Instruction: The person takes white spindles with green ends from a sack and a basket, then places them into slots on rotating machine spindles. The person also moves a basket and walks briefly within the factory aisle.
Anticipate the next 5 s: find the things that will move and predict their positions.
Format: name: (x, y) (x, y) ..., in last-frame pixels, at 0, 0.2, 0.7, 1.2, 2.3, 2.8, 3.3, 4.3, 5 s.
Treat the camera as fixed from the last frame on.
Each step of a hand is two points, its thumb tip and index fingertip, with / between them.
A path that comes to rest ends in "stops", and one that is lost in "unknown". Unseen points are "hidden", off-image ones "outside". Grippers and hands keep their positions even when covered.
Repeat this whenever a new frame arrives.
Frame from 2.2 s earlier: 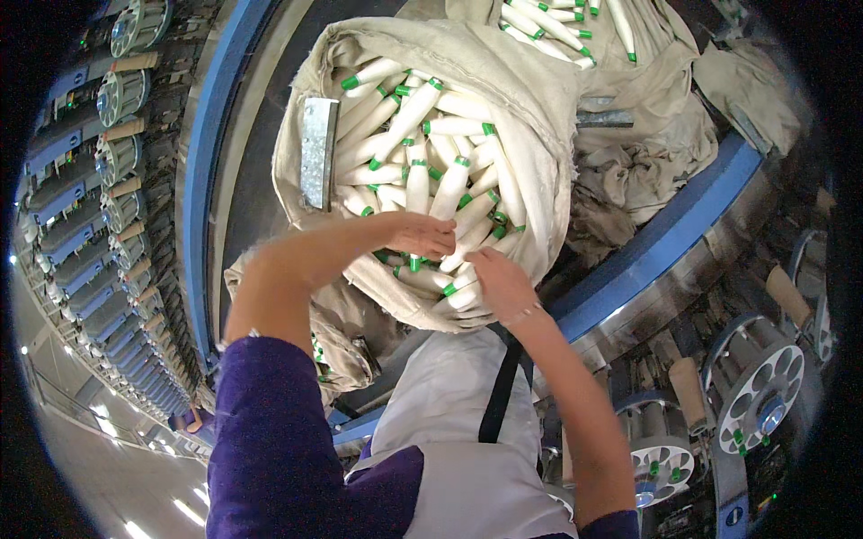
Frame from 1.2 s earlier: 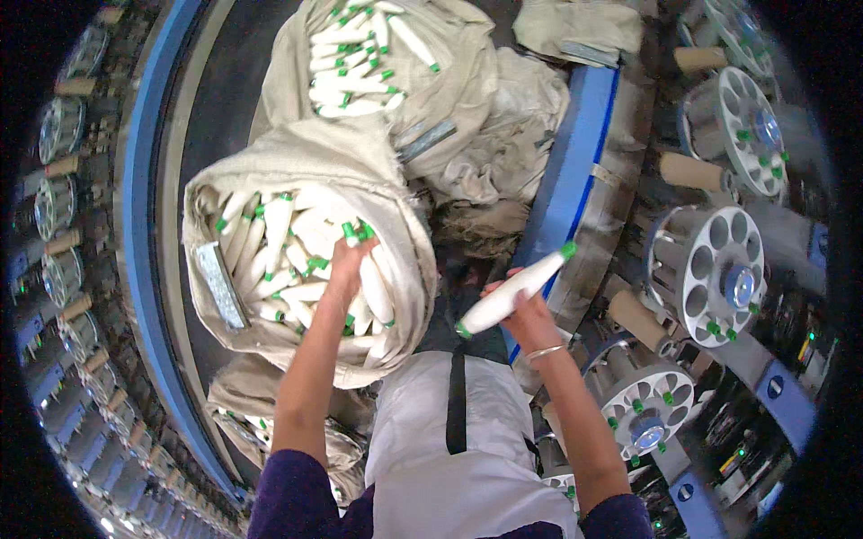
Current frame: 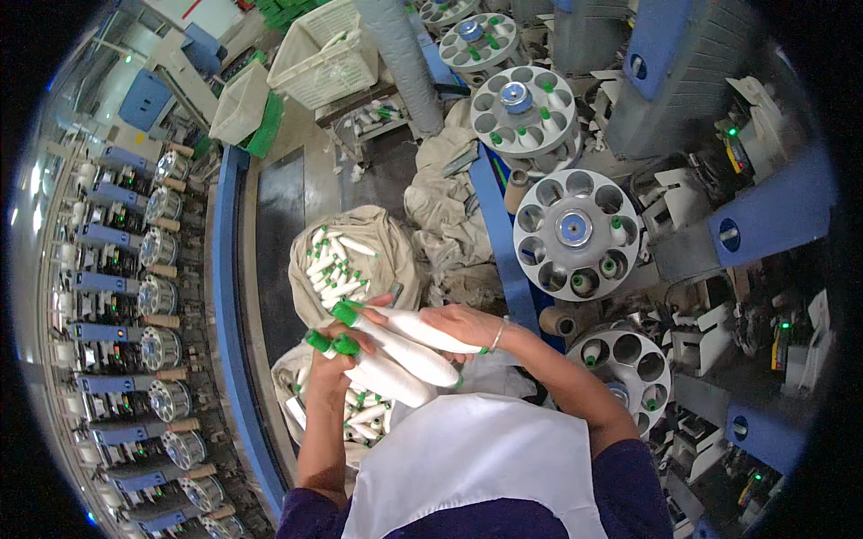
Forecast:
white yarn spindle with green ends: (429, 330) (423, 281) (437, 193) (478, 204) hidden hidden hidden hidden hidden
bunch of white yarn spindles with green ends: (388, 361) (377, 312) (385, 216) (428, 207) (419, 230) (417, 217) (440, 205) (459, 214) (519, 217)
left hand: (350, 363)/(367, 347) (334, 303)/(354, 293) (335, 179)/(358, 182) (413, 175)/(427, 177) (386, 174)/(398, 173) (378, 162)/(391, 164) (407, 153)/(417, 149) (417, 162)/(432, 167) (536, 216)/(527, 205)
right hand: (427, 317)/(421, 320) (453, 304)/(451, 297) (537, 214)/(520, 225) (579, 284)/(579, 289) (476, 221)/(477, 198) (594, 222)/(576, 229) (477, 245)/(464, 260) (528, 278)/(529, 273) (579, 226)/(564, 232)

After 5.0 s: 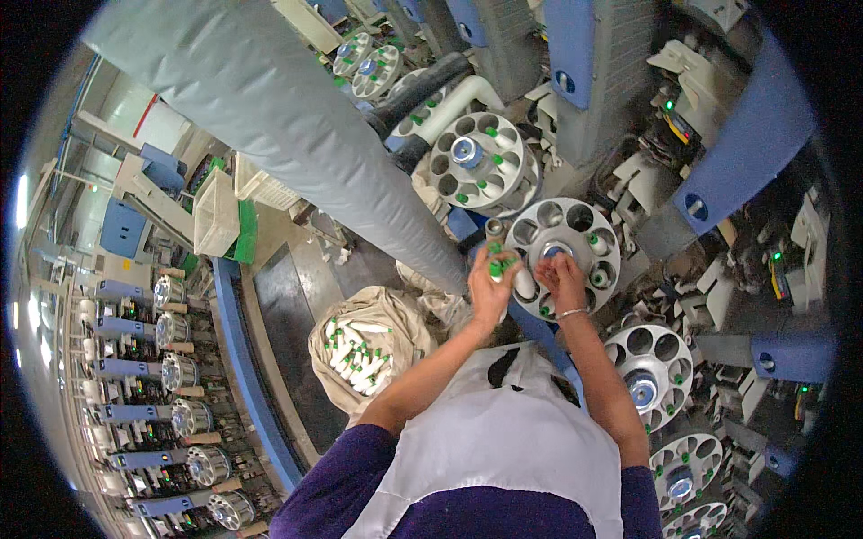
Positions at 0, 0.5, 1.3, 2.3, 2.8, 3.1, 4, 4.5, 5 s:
bunch of white yarn spindles with green ends: (504, 267) (446, 326) (362, 305) (318, 277) (353, 283) (378, 257) (472, 231) (408, 254) (426, 243)
left hand: (519, 262)/(507, 254) (462, 324)/(459, 315) (345, 275)/(351, 275) (281, 261)/(293, 265) (319, 251)/(326, 259) (364, 231)/(366, 233) (489, 202)/(497, 194) (396, 211)/(410, 210) (393, 200)/(406, 200)
right hand: (560, 253)/(548, 262) (581, 206)/(579, 218) (576, 315)/(575, 299) (374, 269)/(385, 282) (421, 254)/(415, 272) (449, 299)/(447, 303) (493, 272)/(501, 269) (408, 281)/(429, 273) (523, 237)/(512, 248)

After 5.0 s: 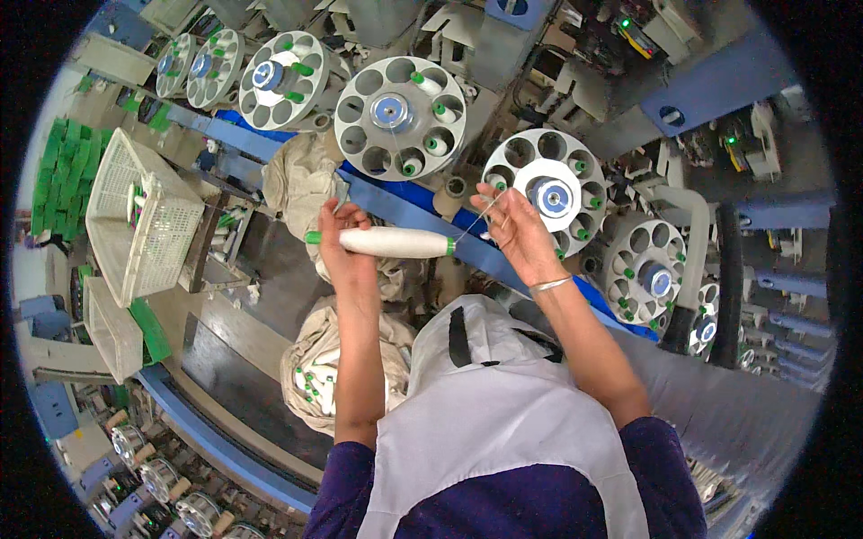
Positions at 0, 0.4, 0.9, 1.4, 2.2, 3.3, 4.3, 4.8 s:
bunch of white yarn spindles with green ends: (388, 243) (417, 223) (476, 143) hidden hidden hidden hidden hidden
beige cloth sack of spindles: (340, 367) (340, 367) (340, 367) (340, 367) (340, 380) (350, 400) (341, 372) (341, 372)
white yarn spindle with green ends: hidden hidden hidden hidden hidden hidden (370, 392) (372, 369)
left hand: (323, 210)/(335, 202) (343, 191)/(363, 183) (480, 109)/(484, 115) (532, 186)/(510, 167) (372, 399)/(355, 416) (372, 429)/(354, 441) (380, 395)/(369, 398) (403, 362)/(398, 359)
right hand: (513, 189)/(507, 206) (485, 239)/(479, 242) (583, 193)/(576, 199) (562, 193)/(555, 185) (443, 289)/(421, 293) (419, 350)/(418, 350) (400, 299)/(395, 289) (386, 305)/(383, 294)

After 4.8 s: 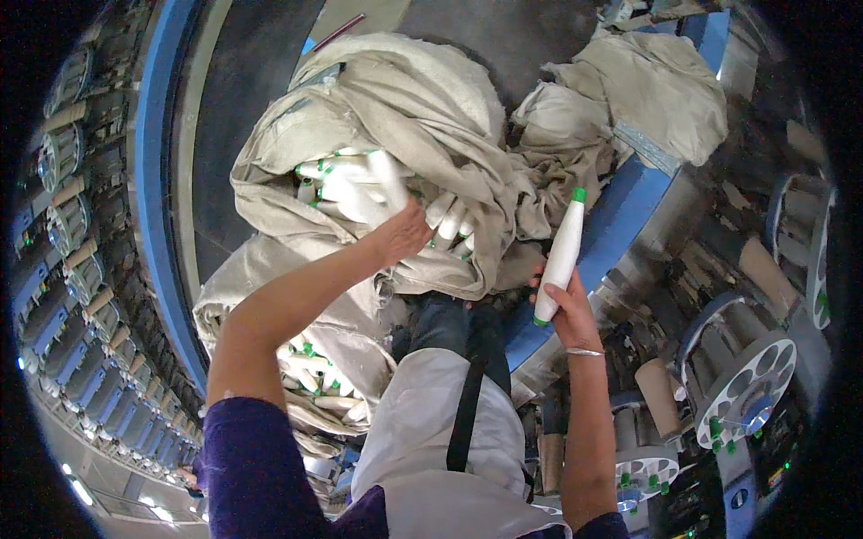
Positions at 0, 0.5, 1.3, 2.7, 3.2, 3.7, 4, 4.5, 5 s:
white yarn spindle with green ends: (561, 257) (569, 262) (629, 291) hidden hidden hidden (786, 444) (786, 405) (786, 405)
left hand: (412, 238)/(414, 227) (369, 202)/(374, 190) (369, 229)/(376, 212) unknown
right hand: (544, 284)/(550, 256) (551, 291)/(556, 267) (675, 320)/(621, 293) unknown

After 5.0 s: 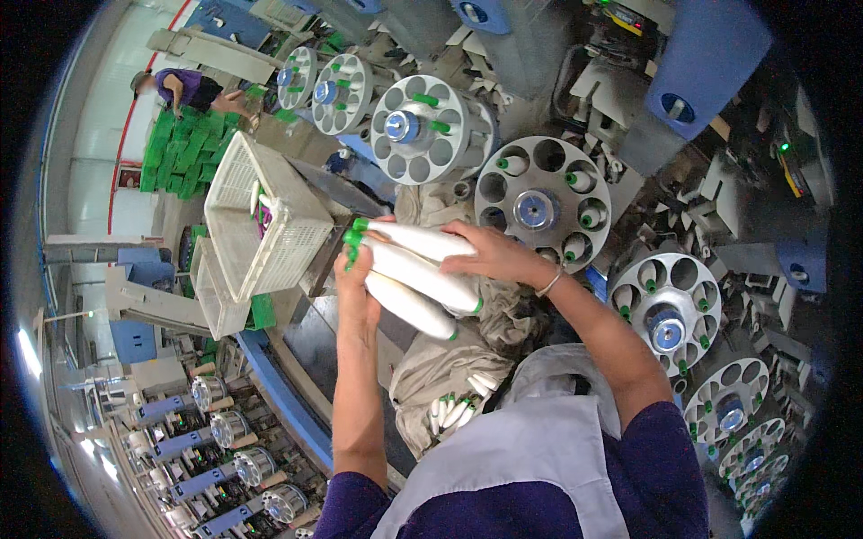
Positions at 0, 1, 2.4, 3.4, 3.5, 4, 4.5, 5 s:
bunch of white yarn spindles with green ends: (415, 274) (391, 274) (415, 262) (457, 217) (451, 229) (397, 269) (405, 285) (363, 315)
left hand: (368, 250)/(381, 232) (328, 258)/(343, 247) (339, 255)/(356, 241) (439, 197)/(432, 186) (431, 200)/(430, 190) (321, 248)/(337, 237) (346, 273)/(349, 254) (304, 281)/(296, 263)
right hand: (444, 261)/(438, 234) (497, 199)/(504, 219) (481, 205)/(477, 209) (545, 231)/(535, 212) (542, 236)/(534, 210) (489, 262)/(490, 260) (467, 261)/(459, 231) (449, 246)/(432, 236)

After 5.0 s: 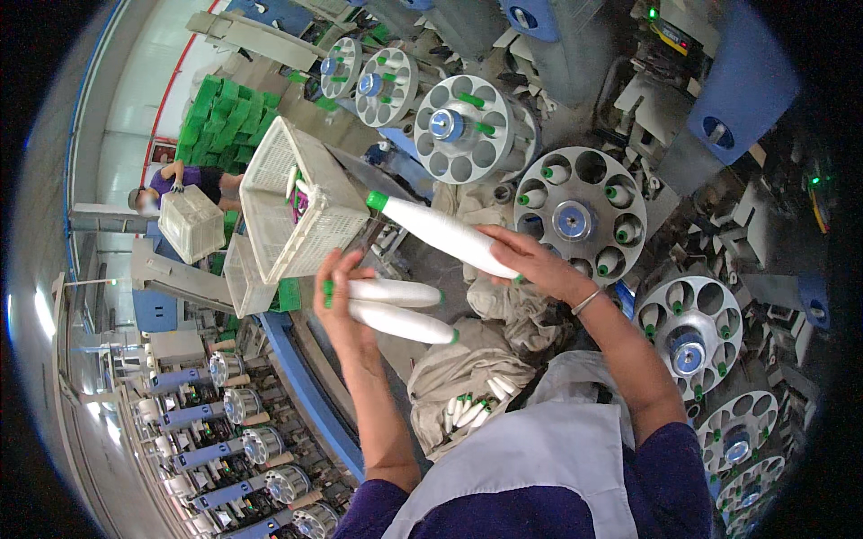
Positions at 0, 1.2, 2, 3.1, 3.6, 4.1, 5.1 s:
bunch of white yarn spindles with green ends: (395, 309) (464, 323) (435, 285) (428, 298) (468, 254) (443, 266) (337, 226)
white yarn spindle with green ends: (445, 236) (542, 255) hidden hidden hidden hidden hidden
white yarn spindle with green ends: hidden (462, 294) (474, 246) (425, 275) (465, 227) (540, 251) hidden
left hand: (340, 270)/(333, 251) (413, 317)/(411, 308) (361, 244)/(369, 243) (371, 272)/(381, 266) (425, 230)/(427, 229) (366, 230)/(363, 224) (293, 204)/(301, 196)
right hand: (487, 249)/(471, 238) (544, 233)/(549, 236) (506, 264)/(493, 226) (500, 222)/(502, 243) (558, 242)/(569, 237) (559, 223)/(553, 198) (572, 209)/(596, 200)

